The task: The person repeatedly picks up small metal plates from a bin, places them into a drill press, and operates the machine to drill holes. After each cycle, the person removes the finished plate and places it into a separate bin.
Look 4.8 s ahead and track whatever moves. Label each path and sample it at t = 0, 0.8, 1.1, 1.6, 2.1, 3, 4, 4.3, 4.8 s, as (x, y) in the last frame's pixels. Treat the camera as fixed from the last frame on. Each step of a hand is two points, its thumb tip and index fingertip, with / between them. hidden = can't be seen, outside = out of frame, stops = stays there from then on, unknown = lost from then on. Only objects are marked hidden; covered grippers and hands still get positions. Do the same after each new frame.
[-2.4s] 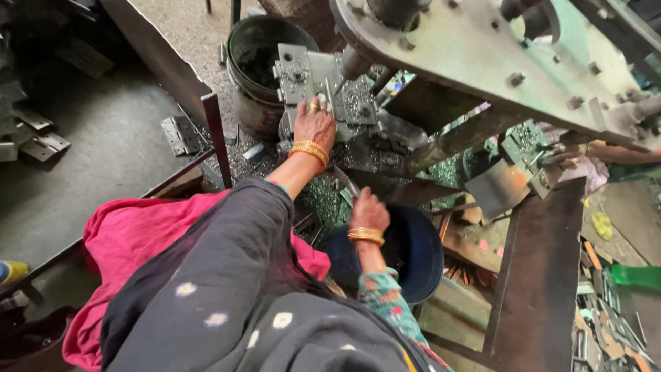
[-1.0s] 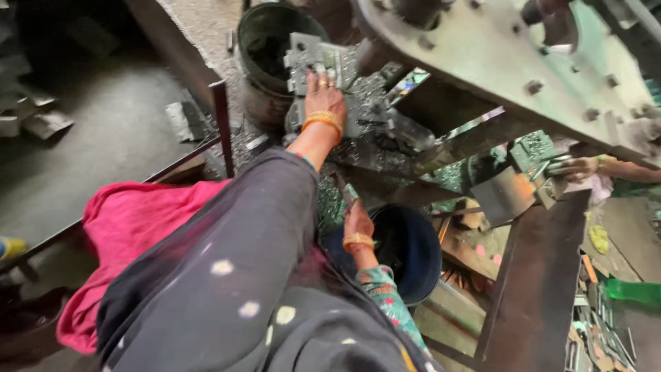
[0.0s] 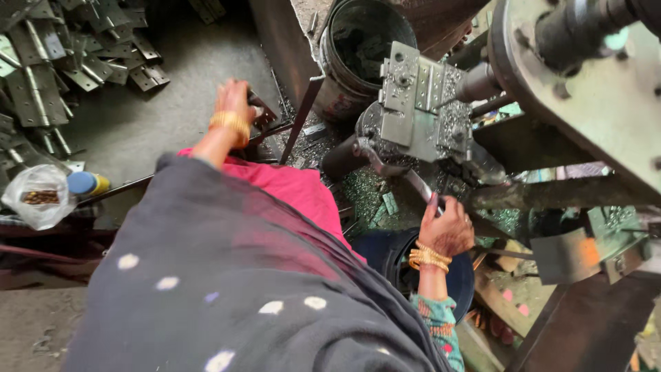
metal lever handle: (421, 187) (427, 204) (415, 200) (405, 199) (405, 198) (401, 207) (418, 205) (418, 204) (408, 214)
steel hinge plate: (430, 87) (430, 87) (424, 86) (428, 80) (431, 68) hidden hidden hidden hidden
steel hinge plate: (258, 109) (441, 155) (434, 136) (434, 132) (438, 119) (445, 97) (442, 151) (433, 147) (436, 144)
left hand: (255, 112)/(247, 97) (424, 169)/(417, 156) (415, 146)/(406, 148) (410, 148)/(401, 151) (411, 134)/(404, 127) (420, 114)/(419, 98) (417, 163)/(410, 146) (407, 159)/(400, 157) (411, 157)/(404, 145)
right hand: (433, 196)/(442, 202) (421, 214)/(440, 212) (417, 219)/(430, 218) (414, 223)/(418, 226) (408, 226)/(416, 225) (402, 230)/(410, 230) (430, 221)/(435, 220) (433, 222)/(435, 219) (414, 231)/(424, 230)

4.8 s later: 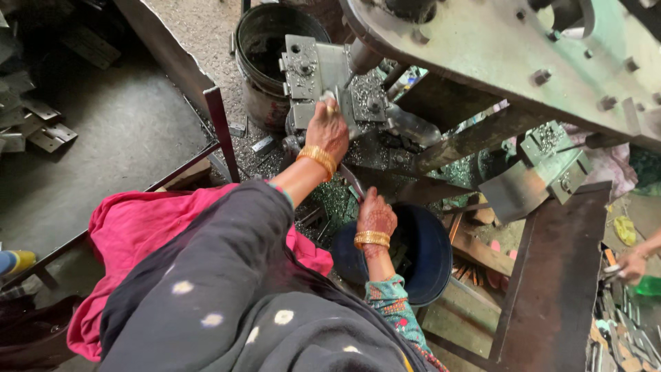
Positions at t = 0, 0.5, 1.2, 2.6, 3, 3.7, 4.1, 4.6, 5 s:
metal lever handle: (353, 183) (349, 189) (356, 182) (388, 165) (383, 156) (377, 141) (380, 150) (376, 149) (379, 154)
steel hinge plate: (337, 104) (335, 87) (332, 69) (346, 75) stops
left hand: (337, 129)/(329, 120) (330, 110)/(325, 109) (333, 101)/(329, 80) outside (21, 170)/outside outside (29, 204)/(10, 205) (21, 215)/(10, 222) (142, 171)/(136, 168)
right hand: (363, 197)/(372, 193) (356, 206)/(362, 203) (360, 198)/(372, 195) (427, 121)/(436, 123) unknown

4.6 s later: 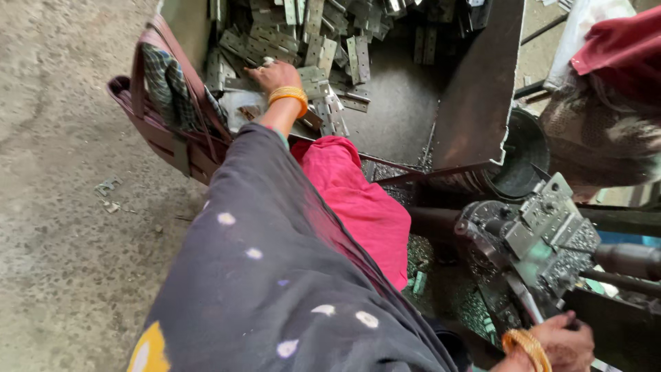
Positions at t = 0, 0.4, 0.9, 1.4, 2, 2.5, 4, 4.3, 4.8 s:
metal lever handle: (527, 302) (525, 308) (518, 307) (527, 307) (522, 300) (522, 301) outside outside (590, 356)
steel hinge plate: (567, 229) (567, 229) (567, 229) (567, 229) (567, 229) (567, 229) (567, 229) (567, 229) (593, 230)
steel hinge plate: hidden hidden hidden hidden hidden hidden (485, 257) (531, 250) (545, 244)
left hand: (282, 72)/(270, 68) (357, 122)/(354, 116) (364, 105)/(349, 90) (360, 104)/(351, 87) (330, 73)/(329, 69) (350, 112)/(354, 109) (485, 251)/(489, 244) (520, 247)/(531, 235) (532, 259)/(526, 247)
right hand: (563, 324)/(568, 331) (560, 330)/(560, 340) (544, 330)/(546, 339) (553, 326)/(553, 336) (547, 322)/(546, 331) (535, 317)/(538, 327) (483, 275)/(496, 265) (513, 317)/(534, 322) (504, 324)/(505, 324)

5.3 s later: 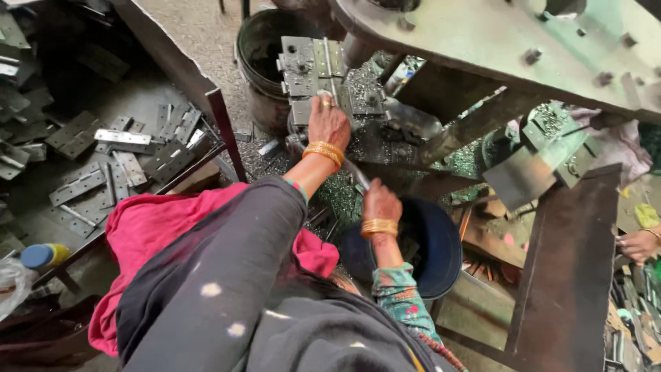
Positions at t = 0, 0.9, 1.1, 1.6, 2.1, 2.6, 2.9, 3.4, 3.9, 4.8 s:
metal lever handle: (357, 176) (354, 175) (346, 185) (342, 187) (345, 176) (354, 172) (351, 174) (340, 187) (337, 187) (332, 191)
steel hinge plate: (334, 96) (330, 86) (332, 86) (323, 78) (318, 62) (335, 95) (332, 121) (332, 96) (323, 83) (320, 68)
left hand: (338, 116)/(329, 114) (332, 109)/(327, 101) (332, 109)/(328, 101) (325, 108)/(324, 101) (321, 107)/(318, 92) (350, 100)/(347, 97) (339, 141)/(323, 120) (329, 118)/(323, 109) (326, 106)/(323, 100) (319, 120)/(317, 95)
right hand: (363, 190)/(372, 189) (364, 195)/(369, 194) (354, 201)/(362, 197) (350, 202)/(362, 195) (358, 194)/(368, 186) (368, 177)/(371, 179) (369, 182)/(371, 178) (355, 205)/(359, 202) (353, 201)/(362, 199) (357, 206)/(361, 206)

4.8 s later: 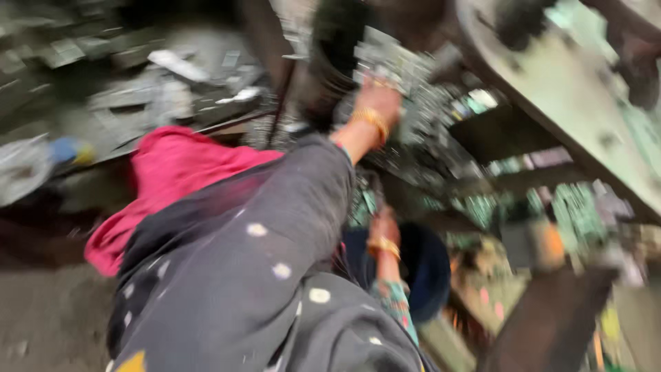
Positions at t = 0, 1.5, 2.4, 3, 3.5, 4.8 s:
metal lever handle: (376, 192) (398, 172) (394, 171) (383, 185) (381, 182) (394, 179)
steel hinge plate: (403, 74) (404, 74) (403, 64) (405, 60) (408, 52) hidden
shiny steel hinge plate: (178, 66) (397, 118) (400, 101) (399, 101) (401, 89) (402, 113)
left hand: (382, 123)/(388, 99) (393, 117)/(392, 107) (396, 126)/(387, 114) (390, 126)/(386, 114) (394, 112)/(388, 100) (387, 143)/(389, 119)
right hand: (378, 214)/(382, 216) (398, 186)/(413, 184) (408, 186)/(411, 186) (383, 202)/(394, 203) (383, 205)/(389, 206) (406, 195)/(408, 196)

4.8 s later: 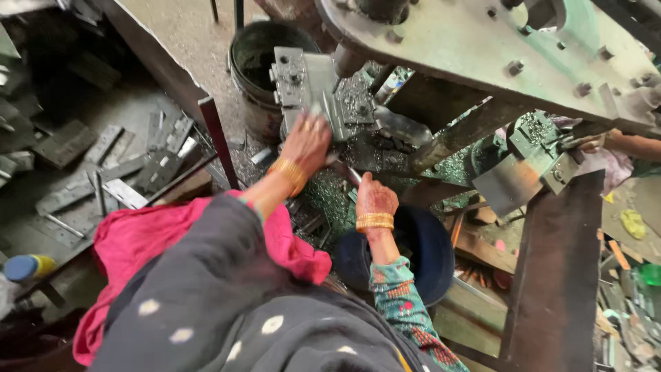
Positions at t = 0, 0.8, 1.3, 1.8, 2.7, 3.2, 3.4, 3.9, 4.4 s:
metal lever handle: (351, 175) (348, 177) (340, 189) (339, 188) (339, 193) (346, 193) (343, 190) (348, 185) (349, 187)
shiny steel hinge plate: (328, 114) (324, 117) (323, 100) (321, 87) (315, 76) stops
steel hinge plate: (159, 172) (159, 172) (159, 172) (159, 172) hidden hidden hidden (316, 119) (323, 113)
left hand: (328, 145)/(322, 122) (331, 143)/(322, 136) (329, 121)/(320, 106) (327, 106)/(321, 94) (323, 102)/(318, 89) (162, 166)/(151, 162) (155, 172)/(138, 166) (324, 137)/(322, 131) (341, 137)/(334, 123)
right hand: (367, 186)/(370, 186) (364, 187)/(366, 185) (350, 201)/(359, 200) (345, 205)/(354, 201) (343, 209)/(353, 201) (348, 213)/(358, 211) (349, 210)/(358, 207) (355, 202)/(364, 199) (352, 196)/(362, 195)

